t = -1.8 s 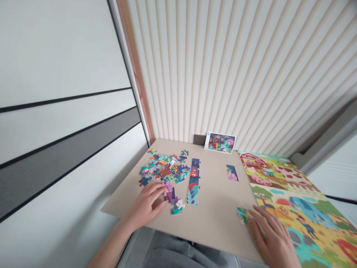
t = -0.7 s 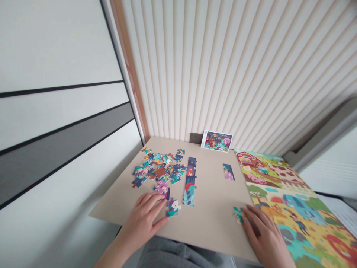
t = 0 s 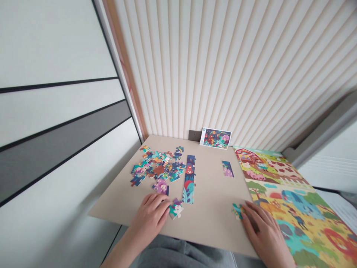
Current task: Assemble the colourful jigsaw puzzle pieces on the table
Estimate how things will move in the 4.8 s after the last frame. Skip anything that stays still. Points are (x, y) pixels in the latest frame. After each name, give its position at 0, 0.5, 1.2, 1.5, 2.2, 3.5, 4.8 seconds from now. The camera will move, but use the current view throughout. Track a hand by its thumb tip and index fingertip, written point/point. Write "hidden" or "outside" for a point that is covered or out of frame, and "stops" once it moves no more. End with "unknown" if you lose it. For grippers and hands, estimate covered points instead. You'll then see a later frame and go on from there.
teal puzzle piece with white figure: (176, 208) (170, 204) stops
pink flower puzzle piece: (160, 185) (160, 185) (160, 185) (164, 185) (170, 190) (221, 171) (224, 170)
left hand: (167, 210)/(175, 205) (162, 211)/(170, 202) (157, 192)/(157, 183) (164, 191)/(161, 181) (166, 195)/(169, 185) (221, 176)/(222, 171) (220, 175)/(227, 175)
right hand: (244, 219)/(243, 208) (244, 220)/(244, 208) (244, 218)/(243, 208) (244, 218)/(243, 207) (244, 218)/(243, 208) (246, 216)/(243, 207) (240, 195)/(235, 186)

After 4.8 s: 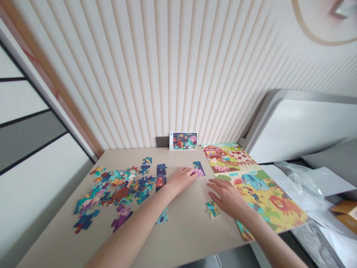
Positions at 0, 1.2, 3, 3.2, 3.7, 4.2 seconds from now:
left hand: (193, 178)/(199, 176) (191, 177)/(194, 174) (102, 191)/(90, 200) (102, 191)/(92, 198) (116, 176)/(116, 172) (113, 177)/(119, 173)
right hand: (212, 193)/(206, 185) (200, 176)/(196, 166) (204, 172)/(200, 169) stops

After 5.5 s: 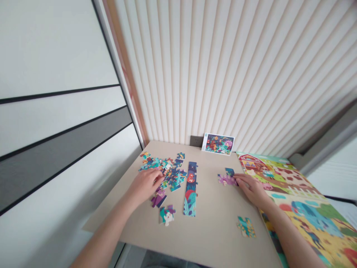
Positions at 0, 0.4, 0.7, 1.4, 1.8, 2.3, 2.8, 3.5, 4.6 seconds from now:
purple edge puzzle piece: (159, 199) (159, 196) (157, 194) (185, 199) (224, 194) (223, 193) (225, 188) stops
left hand: (163, 179)/(162, 180) (155, 203)/(155, 193) (153, 199)/(155, 192) (177, 202)/(184, 193) (222, 196)/(223, 188) (211, 193)/(210, 194) (209, 190)/(207, 192) (212, 196)/(215, 191) (216, 205)/(213, 196)
right hand: (238, 181)/(233, 178) (239, 179)/(234, 178) (240, 180)/(234, 178) (239, 180)/(233, 179) (239, 182)/(234, 180) (226, 203)/(221, 189) (230, 195)/(225, 189) (230, 194)/(223, 190) (230, 193)/(222, 188)

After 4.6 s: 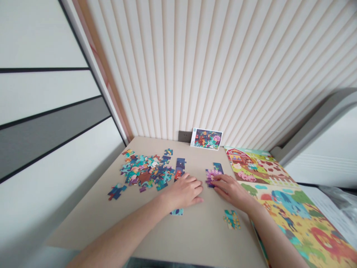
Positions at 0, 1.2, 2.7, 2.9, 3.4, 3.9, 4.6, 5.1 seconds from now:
left hand: (204, 202)/(201, 192) (208, 201)/(213, 185) (208, 200)/(213, 185) (208, 200)/(213, 185) (208, 200)/(212, 186) (208, 199)/(210, 186) (206, 199)/(211, 188) (207, 198)/(213, 185)

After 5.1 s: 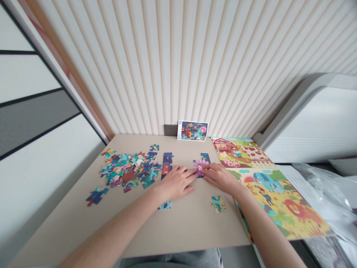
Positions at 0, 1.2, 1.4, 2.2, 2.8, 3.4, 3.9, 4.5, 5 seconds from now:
purple edge puzzle piece: (200, 173) (202, 179) (201, 181) (208, 177) stops
left hand: (194, 188)/(200, 176) (194, 187)/(199, 183) (190, 182)/(192, 181) (188, 183)/(188, 183) stops
right hand: (205, 177)/(201, 175) (210, 177)/(209, 179) (208, 181)/(205, 175) (210, 182)/(205, 174) (211, 182)/(206, 172) (211, 177)/(206, 168) (211, 180)/(207, 170) (217, 168)/(214, 167) (209, 181)/(205, 172)

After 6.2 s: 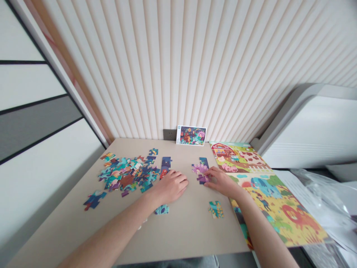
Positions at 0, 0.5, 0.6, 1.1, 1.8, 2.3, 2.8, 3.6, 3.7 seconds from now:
orange and teal puzzle piece: (108, 156) (108, 156) (108, 156) (108, 156) (108, 156) (108, 157) (111, 154) (202, 216) (203, 216)
left hand: (186, 187)/(187, 187) (186, 187)/(187, 187) (186, 188)/(186, 187) (168, 202)/(173, 195) (113, 221)/(121, 212) (107, 160)/(106, 159) (115, 157)/(113, 154) (201, 210)/(205, 210) (199, 212)/(203, 208)
right hand: (206, 183)/(204, 176) (207, 189)/(204, 182) (208, 190)/(204, 183) (215, 171)/(211, 168) (216, 170)/(212, 169) (215, 171)/(211, 170) (216, 171)/(211, 171) (217, 171)/(210, 170) (218, 183)/(211, 179)

